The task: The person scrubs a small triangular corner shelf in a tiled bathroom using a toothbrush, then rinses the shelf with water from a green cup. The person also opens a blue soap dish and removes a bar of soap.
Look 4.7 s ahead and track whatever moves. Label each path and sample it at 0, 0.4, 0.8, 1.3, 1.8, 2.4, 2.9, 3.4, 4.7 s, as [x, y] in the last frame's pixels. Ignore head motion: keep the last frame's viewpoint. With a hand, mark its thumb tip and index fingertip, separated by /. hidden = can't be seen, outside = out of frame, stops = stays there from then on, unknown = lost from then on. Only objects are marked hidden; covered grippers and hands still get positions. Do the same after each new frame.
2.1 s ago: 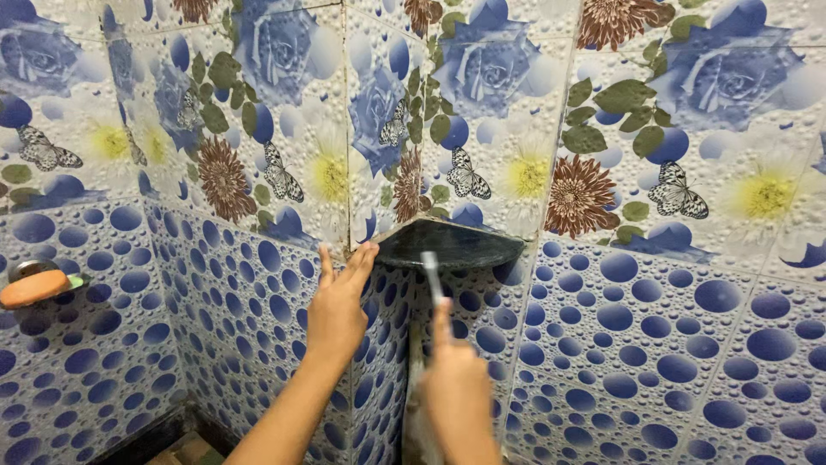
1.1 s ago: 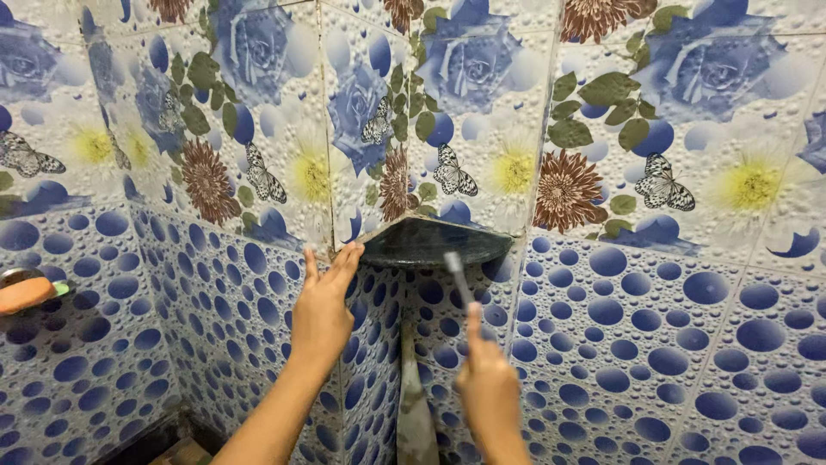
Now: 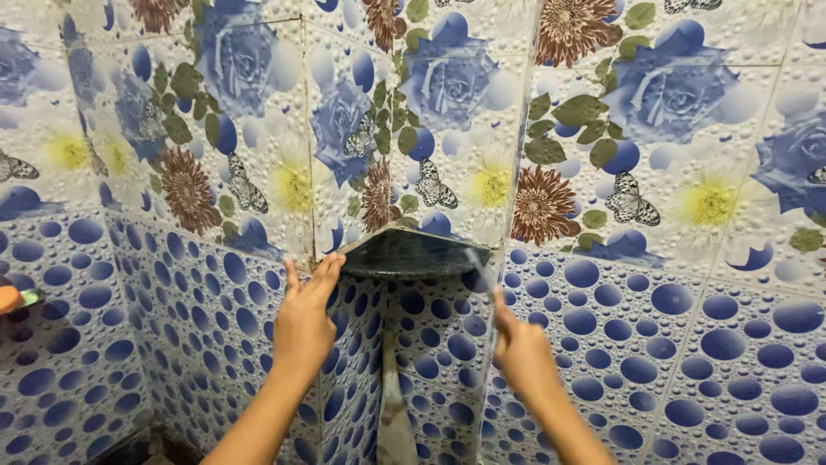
grey and white toothbrush: [488, 279] [440, 277] [459, 262] [452, 252] [420, 254] [426, 246] [418, 231] [386, 260] [474, 254]
right hand: [497, 328]/[492, 291] [480, 313]/[461, 283] [485, 287]/[461, 261] [478, 271]/[459, 252] [454, 274]/[430, 256] [444, 260]/[433, 246] [436, 245]/[424, 234] [414, 272]/[397, 257] [493, 276]/[481, 264]

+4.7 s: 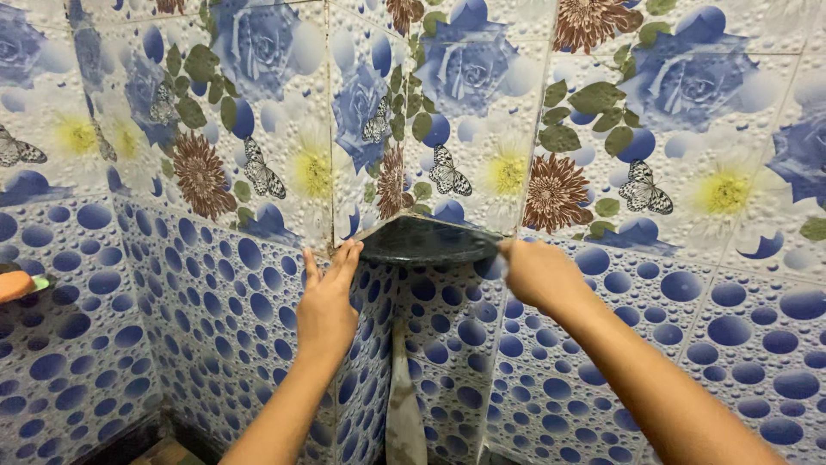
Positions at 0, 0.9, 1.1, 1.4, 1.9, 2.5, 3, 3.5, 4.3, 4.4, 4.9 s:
grey and white toothbrush: [493, 242] [440, 261] [496, 245] [484, 230] [425, 220] [462, 225] [481, 237] [459, 250] [484, 271] [496, 270] [479, 293]
right hand: [512, 264]/[499, 252] [472, 290]/[456, 264] [522, 270]/[501, 245] [502, 239]/[489, 228] [439, 235]/[437, 229] [462, 232]/[466, 236] [490, 252]/[482, 250] [472, 260]/[490, 278] [503, 296]/[497, 271] [511, 296]/[507, 273] [494, 332]/[495, 310]

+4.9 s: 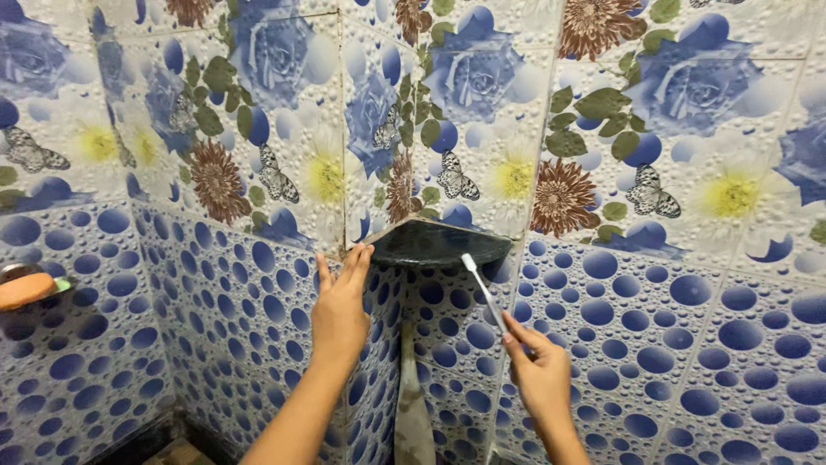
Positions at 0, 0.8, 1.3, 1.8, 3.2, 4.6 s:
grey and white toothbrush: [488, 297] [479, 295] [481, 295] [495, 291] [435, 396] outside
left hand: [348, 308]/[367, 246] [346, 304]/[365, 245] [349, 303]/[366, 245] [351, 303]/[365, 245] [397, 429]/[394, 375] outside
right hand: [503, 337]/[504, 314] [492, 333]/[492, 313] [497, 330]/[494, 312] [505, 328]/[499, 307] [451, 423]/[449, 402] outside

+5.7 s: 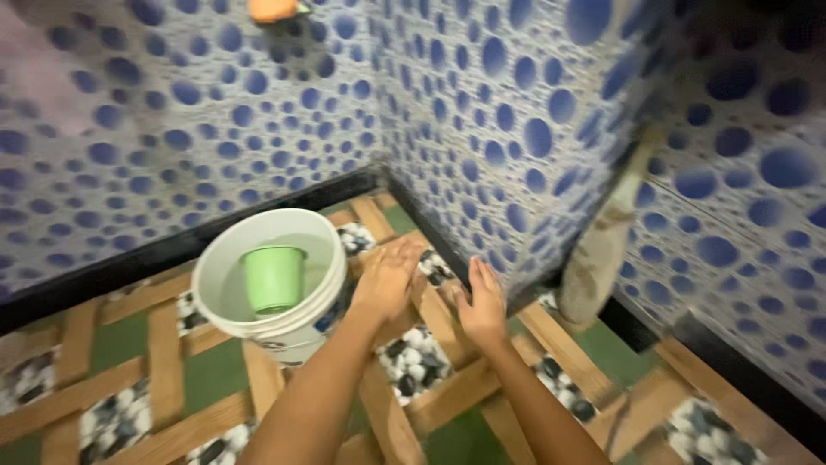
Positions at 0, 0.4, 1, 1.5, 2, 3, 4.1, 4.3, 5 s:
green plastic cup: [272, 278] [285, 274] [296, 283] [295, 279] [287, 285] [295, 276] [453, 190] [549, 177] outside
left hand: [409, 278]/[420, 243] [268, 274]/[279, 241] [281, 288]/[251, 247] [284, 282]/[250, 254] [277, 287]/[260, 249] [278, 279]/[271, 279] [429, 178]/[420, 171] [548, 155]/[530, 149] outside
right hand: [458, 288]/[475, 257] [348, 266]/[349, 233] [301, 279]/[307, 250] [303, 273]/[310, 251] [299, 275]/[314, 273] [302, 265]/[323, 255] [498, 158]/[484, 171] [605, 144]/[591, 165] outside

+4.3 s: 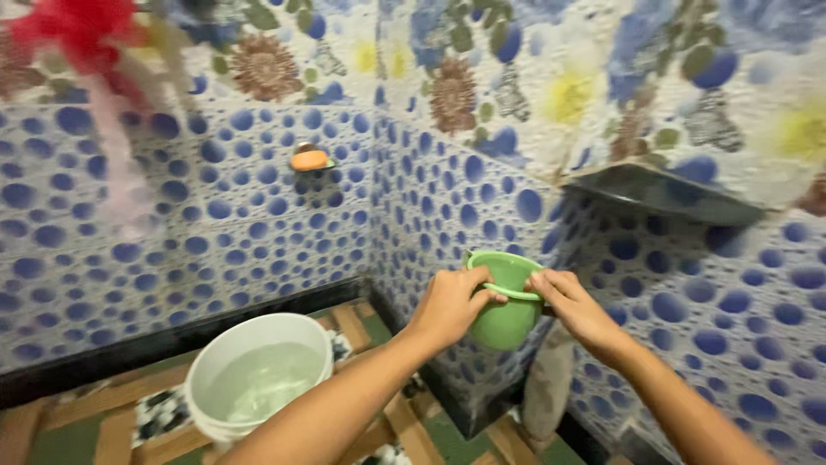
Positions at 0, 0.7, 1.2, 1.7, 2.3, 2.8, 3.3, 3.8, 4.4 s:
green plastic cup: [503, 301] [745, 265] [749, 209] [817, 226] [772, 194] outside outside outside [790, 227]
left hand: [501, 295]/[490, 288] [662, 233]/[656, 194] [646, 225]/[643, 216] [599, 210]/[596, 201] [633, 214]/[632, 205] [625, 206]/[621, 184] [711, 233]/[688, 211] [618, 215]/[601, 202] [629, 240]/[640, 224]
right hand: [538, 283]/[531, 293] [750, 254]/[788, 261] [725, 181]/[775, 183] [803, 193]/outside [737, 168]/[791, 164] outside [817, 150]/outside outside [756, 198]/[824, 194]

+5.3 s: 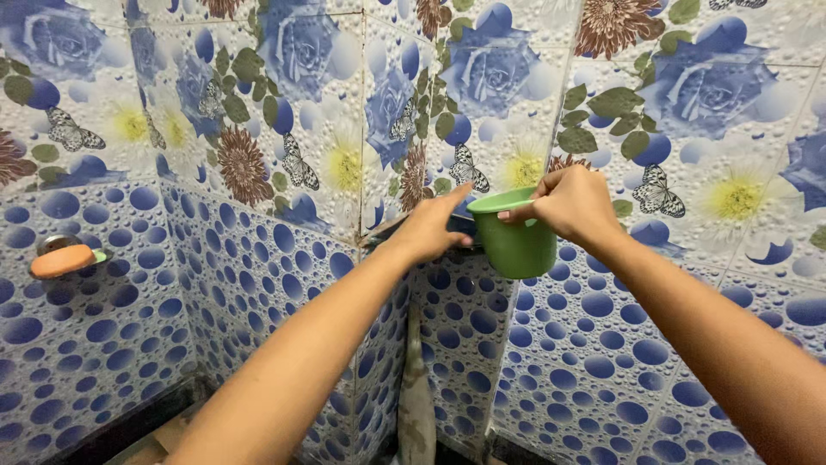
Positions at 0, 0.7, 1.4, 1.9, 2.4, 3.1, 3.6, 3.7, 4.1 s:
green plastic cup: [515, 234] [510, 233] [513, 229] [564, 256] [528, 240] [603, 290] [558, 197] [573, 223] [600, 274]
left hand: [467, 242]/[467, 187] [482, 234]/[484, 213] [426, 245]/[418, 225] [447, 256]/[448, 233] [481, 238]/[478, 225] [460, 237]/[465, 225] [512, 235]/[484, 191] [511, 227]/[483, 181] [487, 227]/[447, 192]
right hand: [506, 218]/[540, 216] [511, 245]/[523, 220] [495, 224]/[501, 208] [533, 238]/[547, 219] [497, 223]/[506, 209] [561, 269]/[575, 259] [526, 176]/[553, 161] [540, 197]/[562, 187] [566, 251]/[583, 239]

